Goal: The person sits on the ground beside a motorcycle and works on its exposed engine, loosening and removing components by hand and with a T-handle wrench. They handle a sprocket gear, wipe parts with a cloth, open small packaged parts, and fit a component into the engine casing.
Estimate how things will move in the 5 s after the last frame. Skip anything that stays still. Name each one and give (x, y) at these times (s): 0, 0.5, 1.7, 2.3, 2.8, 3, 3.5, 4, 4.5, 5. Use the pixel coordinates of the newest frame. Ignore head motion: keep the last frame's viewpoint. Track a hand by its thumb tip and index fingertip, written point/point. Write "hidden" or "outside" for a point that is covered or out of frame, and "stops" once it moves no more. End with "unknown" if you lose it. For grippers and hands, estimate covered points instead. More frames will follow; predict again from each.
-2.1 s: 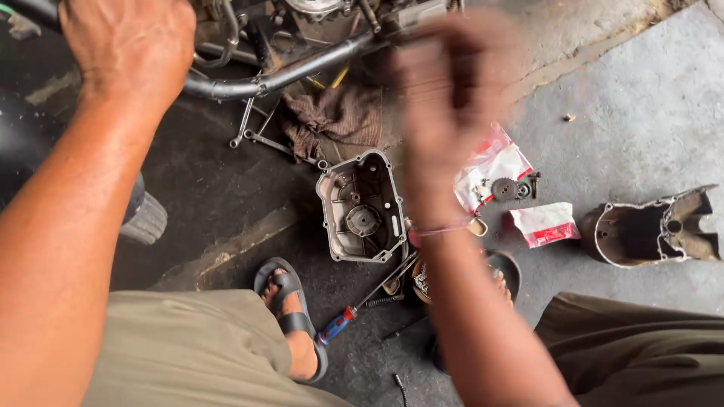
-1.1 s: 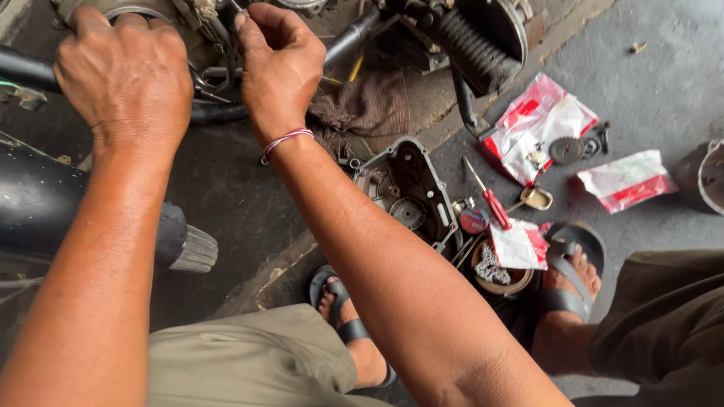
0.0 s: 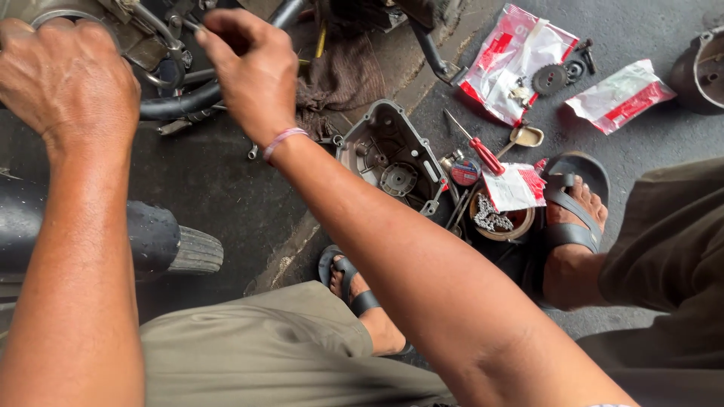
left hand: (86, 61)/(79, 64) (78, 64)/(74, 63) (66, 50)/(60, 68) (73, 68)/(62, 77) (79, 73)/(68, 84) (69, 69)/(63, 80) (82, 74)/(71, 85) (80, 75)/(68, 87) (77, 105)/(79, 109) (76, 103)/(79, 109)
right hand: (202, 31)/(210, 17) (158, 2)/(166, 1) outside (116, 7)/(119, 4) (121, 18)/(123, 12) outside/(134, 15) (106, 2)/(136, 23) (117, 1)/(133, 1) (117, 23)/(131, 26) (113, 16)/(118, 22)

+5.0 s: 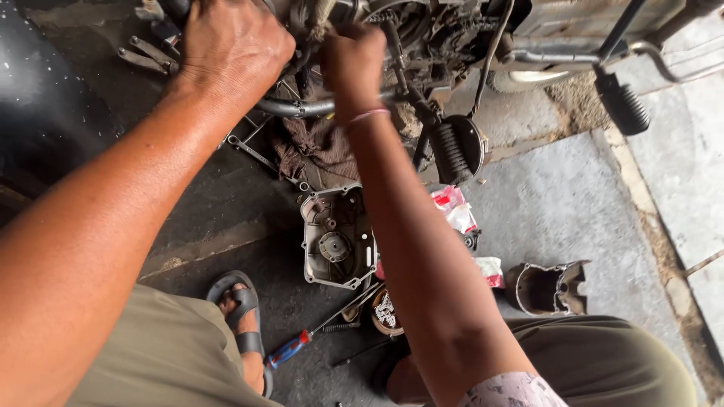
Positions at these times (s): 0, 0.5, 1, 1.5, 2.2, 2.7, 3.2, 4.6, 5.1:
brown cloth rag: (313, 153) (313, 153) (304, 130) (297, 164) (321, 143) (325, 158) (286, 158) (305, 297) (298, 284)
yellow T-handle socket wrench: hidden hidden hidden hidden hidden hidden hidden (338, 312) (505, 223)
left hand: (233, 38)/(232, 44) (281, 73)/(273, 67) (228, 35)/(219, 29) (237, 66)/(221, 60) (252, 9)/(237, 12) (288, 78)/(280, 70) (260, 24)/(247, 30) unknown
right hand: (329, 28)/(326, 32) (337, 61)/(352, 67) (342, 132)/(341, 135) (315, 135)/(314, 129) (324, 129)/(323, 98) (368, 160)/(352, 134) (311, 140)/(321, 140) (360, 309)/(362, 303) (503, 282)/(498, 265)

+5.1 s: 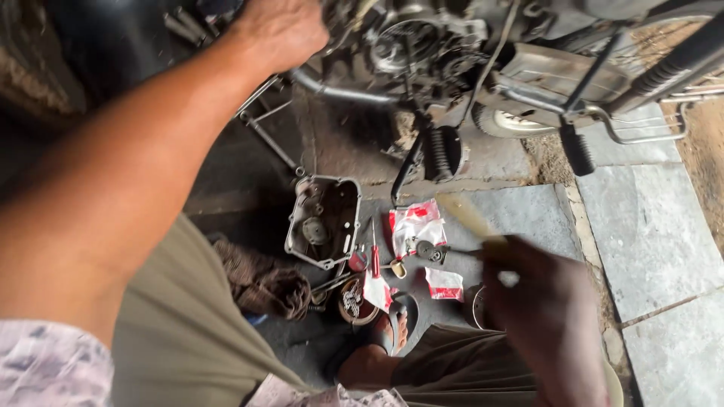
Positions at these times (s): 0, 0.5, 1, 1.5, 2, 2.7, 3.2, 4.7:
yellow T-handle socket wrench: (481, 232) (410, 162) (389, 156) (394, 144) (395, 142) (377, 140) (372, 135) (367, 139)
left hand: (304, 34)/(303, 28) (289, 32)/(276, 34) (298, 26)/outside (308, 46)/(286, 3) (310, 50)/(285, 20) (313, 54)/(285, 27) (316, 53)/(294, 29) (371, 179)/(378, 176)
right hand: (477, 269)/(473, 258) (426, 200)/(420, 183) (394, 190)/(392, 177) (391, 208)/(406, 163) (390, 184)/(405, 156) (366, 183)/(389, 150) (356, 191)/(381, 152) (339, 197)/(374, 163)

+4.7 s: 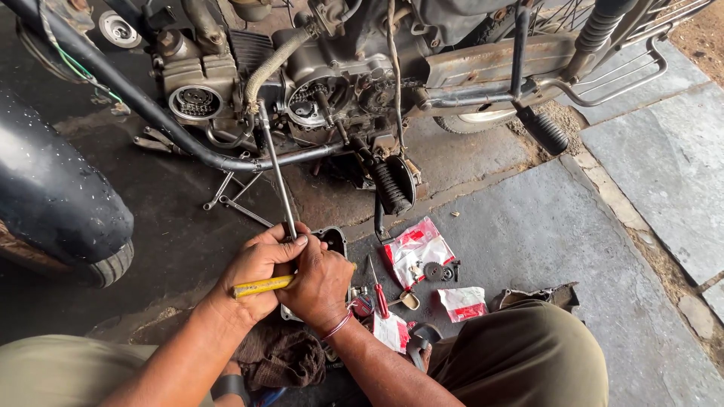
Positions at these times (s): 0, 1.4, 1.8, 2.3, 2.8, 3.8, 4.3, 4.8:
yellow T-handle socket wrench: (285, 203) (247, 212) (237, 195) (215, 172) (196, 173) (206, 186) (216, 240) (228, 245)
left hand: (300, 240)/(308, 235) (269, 229)/(270, 230) (274, 240)/(276, 240) (275, 239)/(275, 237) (277, 242)/(280, 240) (282, 244)/(281, 242) (228, 258)/(230, 258) (220, 261)/(216, 259)
right hand: (273, 267)/(300, 223) (315, 187)/(315, 177) (286, 122)/(293, 101) (277, 113)/(282, 85) (282, 113)/(275, 89) (287, 108)/(283, 94) (316, 109)/(311, 89) (496, 225)/(498, 189)

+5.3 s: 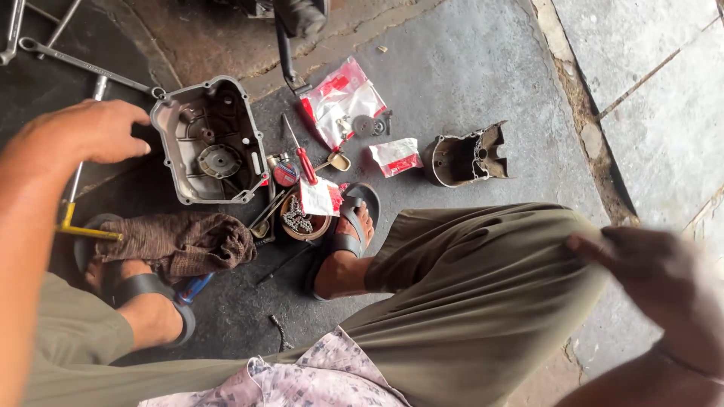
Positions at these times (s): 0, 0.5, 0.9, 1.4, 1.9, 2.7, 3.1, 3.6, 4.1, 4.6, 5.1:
brown cloth rag: (181, 243) (181, 243) (181, 243) (181, 243) (181, 243) (181, 243) (185, 283) (188, 328) (250, 283) (100, 348) (121, 311)
metal sprocket gear: (363, 125) (363, 125) (359, 119) (310, 167) hidden outside outside hidden hidden hidden hidden
left hand: (143, 149)/(142, 118) (127, 229)/(152, 151) (124, 252)/(126, 167) (148, 209)/(168, 150) outside/(4, 253) outside outside outside outside outside/(104, 282) (36, 328)/(125, 262)
right hand: (574, 243)/(576, 230) (378, 133)/(376, 109) (366, 121)/(367, 116) (295, 141)/(302, 138) (96, 249)/(76, 238) outside (191, 279)/(184, 264) (200, 338)/(184, 309) (253, 269)/(255, 233) outside/(46, 405) (158, 342)/(110, 326)

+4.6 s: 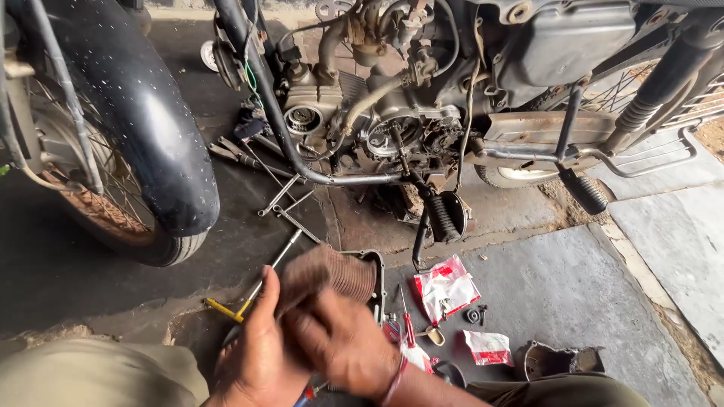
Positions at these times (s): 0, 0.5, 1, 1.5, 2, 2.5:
brown cloth rag: (326, 283) (327, 279) (325, 287) (333, 304) (309, 271) (310, 403)
metal sprocket gear: hidden hidden hidden hidden (298, 323) (282, 295)
left hand: (265, 268)/(325, 265) (292, 273)/(330, 264) (288, 270)/(320, 267) (270, 267)/(340, 269) (271, 275)/(329, 272) (307, 288)/(303, 272)
right hand: (301, 351)/(285, 307) (321, 320)/(312, 292) (318, 331)/(332, 322) (310, 344)/(291, 322) (312, 323)/(298, 307) (293, 354)/(297, 346)

